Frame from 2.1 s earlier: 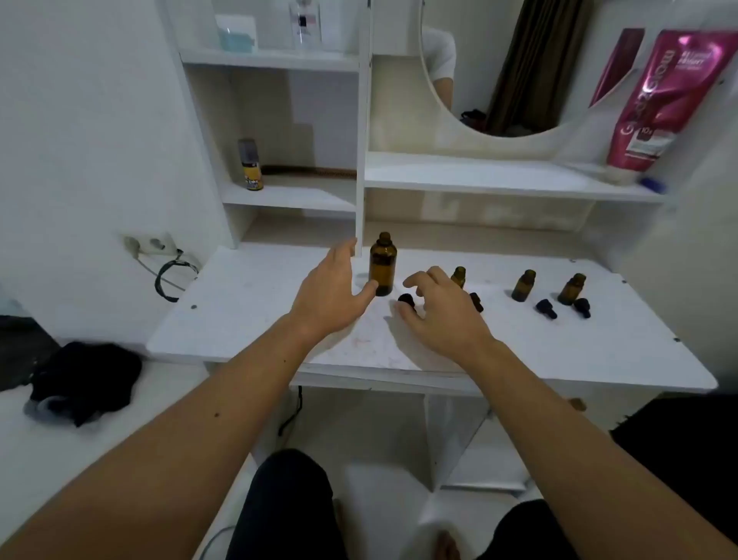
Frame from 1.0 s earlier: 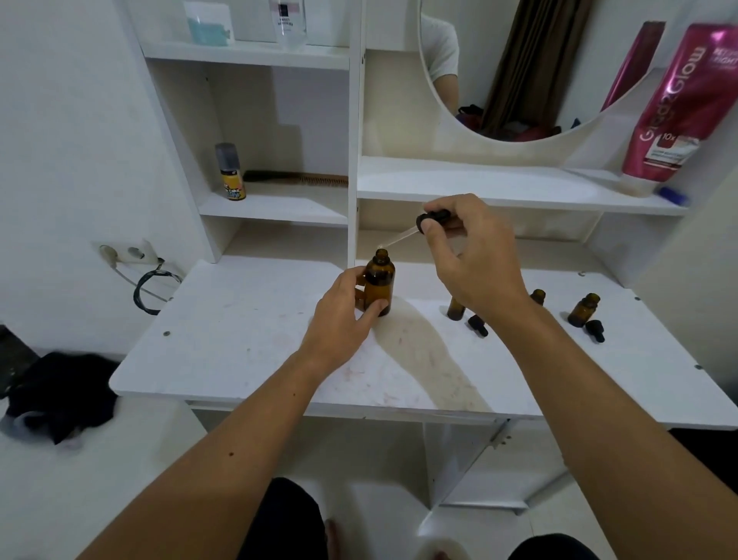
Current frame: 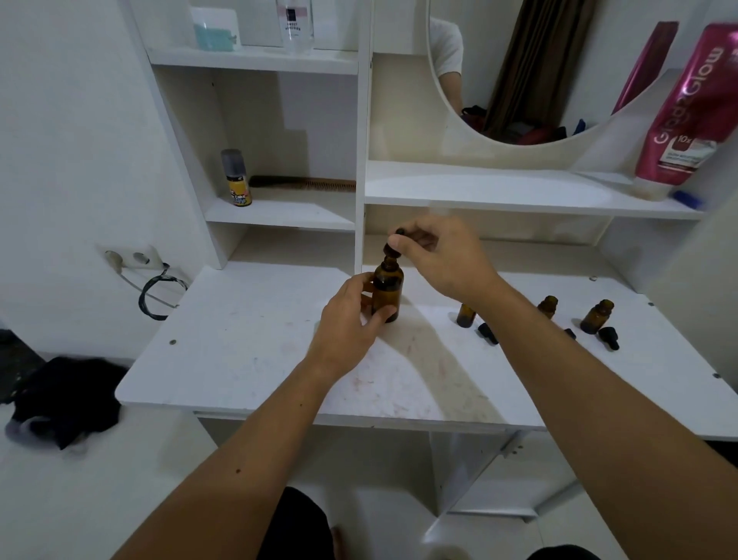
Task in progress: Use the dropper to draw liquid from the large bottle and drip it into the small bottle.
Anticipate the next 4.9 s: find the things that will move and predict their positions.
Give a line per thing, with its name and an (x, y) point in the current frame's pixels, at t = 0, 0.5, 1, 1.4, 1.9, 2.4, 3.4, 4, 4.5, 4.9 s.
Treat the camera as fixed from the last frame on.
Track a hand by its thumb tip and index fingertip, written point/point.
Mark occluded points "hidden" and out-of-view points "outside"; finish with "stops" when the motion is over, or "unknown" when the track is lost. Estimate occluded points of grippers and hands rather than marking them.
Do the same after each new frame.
large glass dropper with black cap: (393, 247) (391, 257) (391, 257) (392, 244) (418, 193) (505, 218) (493, 265) (490, 265) (511, 238) (454, 218)
left hand: (393, 305)/(377, 278) (391, 306)/(375, 278) (390, 306)/(376, 278) (390, 306)/(375, 277) (393, 307)/(374, 275) (460, 324)/(438, 295) (477, 311)/(469, 298) (474, 311)/(467, 298) (474, 313)/(454, 287) (413, 318)/(402, 307)
right hand: (393, 239)/(392, 236) (391, 245)/(392, 245) (390, 246)/(391, 245) (395, 238)/(394, 233) (426, 182)/(422, 175) (516, 205)/(513, 198) (499, 256)/(495, 256) (496, 257)/(493, 256) (520, 226)/(519, 220) (466, 208)/(464, 201)

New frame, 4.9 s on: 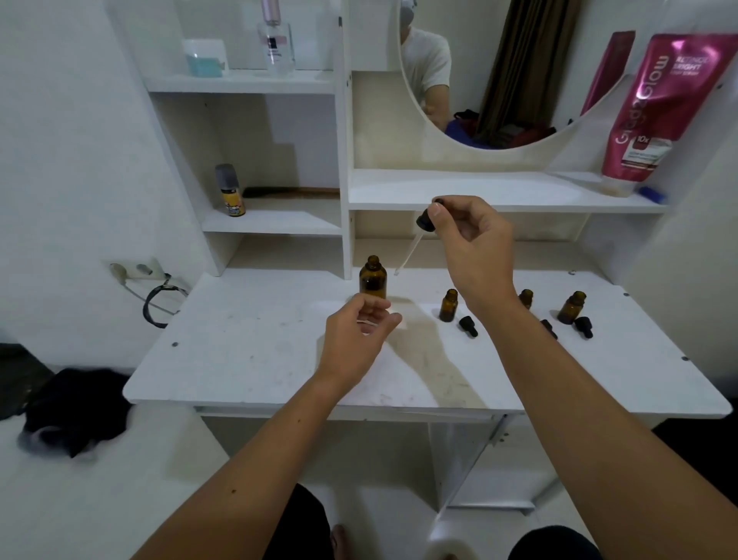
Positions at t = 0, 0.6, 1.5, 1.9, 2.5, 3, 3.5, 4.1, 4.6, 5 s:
large glass dropper with black cap: (427, 221) (388, 218) (375, 246) (395, 201) (462, 227) (488, 242) (474, 259) (470, 258) (478, 241) (425, 222)
left hand: (397, 314)/(387, 305) (382, 303)/(364, 279) (382, 303)/(364, 281) (383, 302)/(364, 281) (408, 314)/(379, 300) (462, 312)/(438, 288) (458, 308)/(446, 295) (457, 309)/(445, 294) (449, 316)/(433, 293) (391, 321)/(377, 301)
right hand: (437, 210)/(435, 204) (392, 208)/(393, 201) (378, 236)/(379, 233) (404, 189)/(402, 183) (472, 216)/(470, 211) (499, 233)/(497, 227) (480, 249)/(478, 249) (476, 250)/(475, 250) (485, 233)/(487, 228) (434, 213)/(436, 206)

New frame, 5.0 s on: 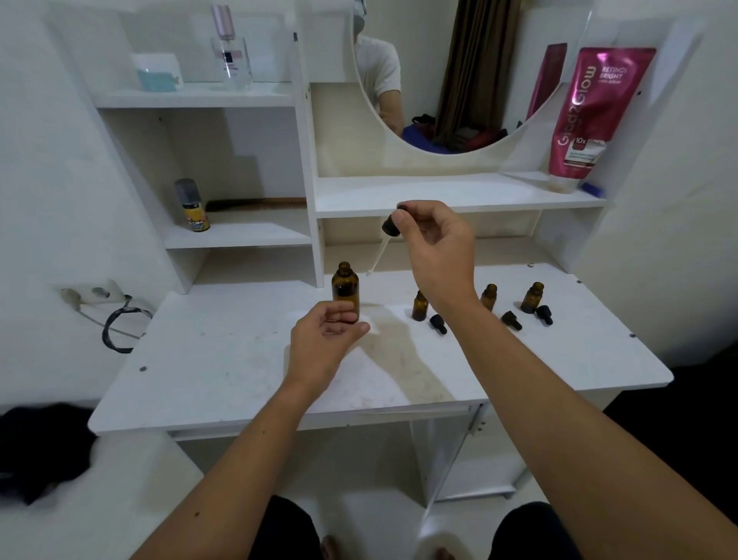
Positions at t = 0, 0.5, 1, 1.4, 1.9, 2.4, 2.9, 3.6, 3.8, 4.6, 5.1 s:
large glass dropper with black cap: (392, 226) (356, 222) (346, 266) (346, 266) (346, 251) (389, 218) (453, 242) (439, 261) (435, 266) (432, 262) (437, 229)
left hand: (366, 324)/(351, 306) (361, 309)/(333, 282) (356, 310)/(336, 286) (356, 309)/(336, 287) (357, 308)/(338, 287) (358, 314)/(322, 290) (408, 319)/(386, 300) (427, 308)/(419, 295) (427, 308)/(418, 295) (426, 307)/(418, 294) (415, 320)/(401, 301)
right hand: (400, 218)/(401, 211) (362, 214)/(362, 207) (349, 256)/(349, 254) (348, 256)/(347, 257) (350, 241)/(349, 235) (398, 211)/(399, 203) (463, 234)/(462, 227) (445, 254)/(445, 252) (442, 258)/(440, 258) (437, 255)/(436, 253) (446, 221)/(446, 213)

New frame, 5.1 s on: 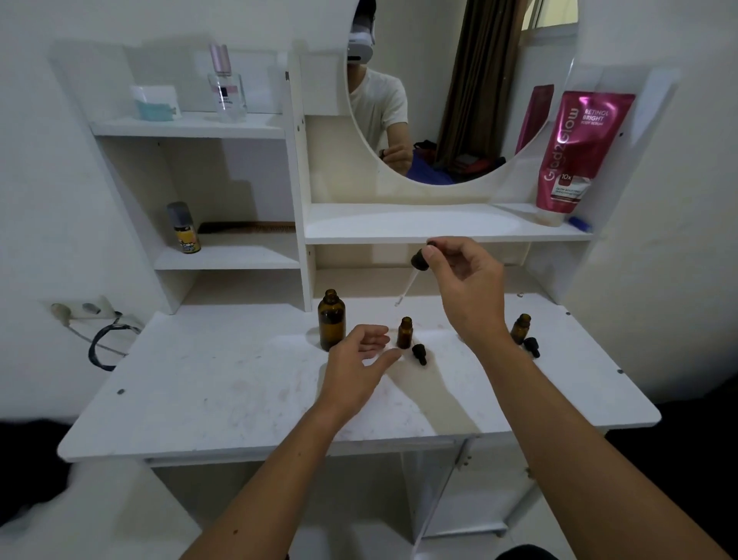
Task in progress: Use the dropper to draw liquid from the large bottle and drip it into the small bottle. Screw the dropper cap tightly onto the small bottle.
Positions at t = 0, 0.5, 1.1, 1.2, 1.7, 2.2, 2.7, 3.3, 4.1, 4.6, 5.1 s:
large glass dropper with black cap: (421, 260) (359, 243) (330, 286) stops
small black dropper cap: (420, 353) (420, 353) hidden hidden hidden (419, 350) (440, 331) (424, 308) (408, 319) stops
left hand: (399, 350)/(386, 329) (343, 328)/(310, 309) (338, 328)/(317, 311) (339, 327)/(317, 311) (339, 334)/(311, 318) (408, 345)/(389, 326) (412, 334)/(402, 319) stops
right hand: (430, 253)/(430, 245) (370, 233)/(368, 227) (331, 275)/(330, 269) (331, 282)/(331, 276) (376, 294)/(376, 285) (414, 349)/(428, 338) (436, 336)/(441, 320) (422, 314)/(418, 303) (409, 317)/(414, 309) stops

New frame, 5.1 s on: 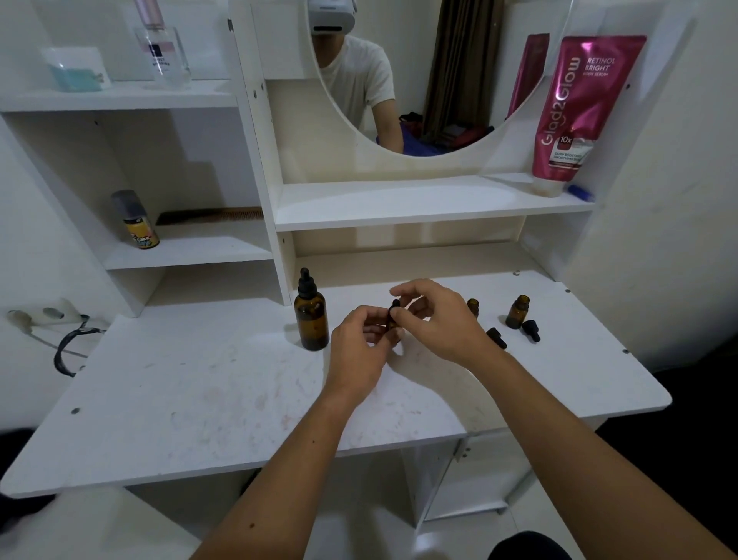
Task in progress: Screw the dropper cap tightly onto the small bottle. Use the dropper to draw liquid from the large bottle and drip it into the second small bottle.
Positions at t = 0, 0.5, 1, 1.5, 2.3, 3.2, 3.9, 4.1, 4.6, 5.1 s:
large glass dropper with black cap: (306, 283) (306, 283) (306, 283) (306, 283) (306, 284) (307, 285) (383, 219) (456, 235) (513, 255) (492, 271)
left hand: (397, 329)/(390, 313) (397, 328)/(388, 312) (396, 328)/(387, 313) (391, 330)/(382, 308) (325, 329)/(288, 307) (324, 330)/(300, 308) (354, 340)/(318, 327) (422, 350)/(397, 329) (482, 324)/(457, 295) (475, 320)/(471, 305)
right hand: (396, 310)/(395, 298) (398, 314)/(395, 307) (395, 314)/(395, 307) (386, 312)/(394, 294) (305, 277)/(308, 264) (308, 274)/(306, 267) (394, 210)/(392, 201) (467, 225)/(463, 219) (524, 245)/(522, 238) (501, 260)/(498, 262)

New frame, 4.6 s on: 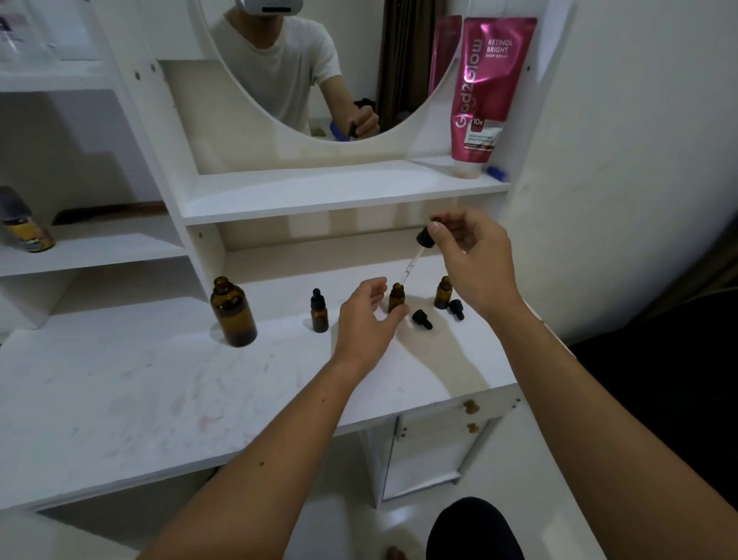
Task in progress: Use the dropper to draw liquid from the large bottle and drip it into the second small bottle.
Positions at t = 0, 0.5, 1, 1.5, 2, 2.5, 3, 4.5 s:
large glass dropper with black cap: (427, 237) (410, 255) (408, 254) (418, 228) (289, 223) (236, 217) (230, 262) (244, 210)
left hand: (408, 307)/(385, 280) (402, 304)/(397, 289) (399, 303)/(395, 289) (398, 313)/(375, 288) (259, 330)/(237, 320) (244, 321)/(221, 299) (242, 320)/(222, 300) (248, 325)/(217, 300)
right hand: (435, 226)/(433, 220) (417, 243)/(415, 245) (414, 244)/(411, 243) (425, 217)/(424, 210) (291, 213)/(287, 207) (229, 204)/(225, 198) (221, 253)/(221, 248) (242, 201)/(235, 190)

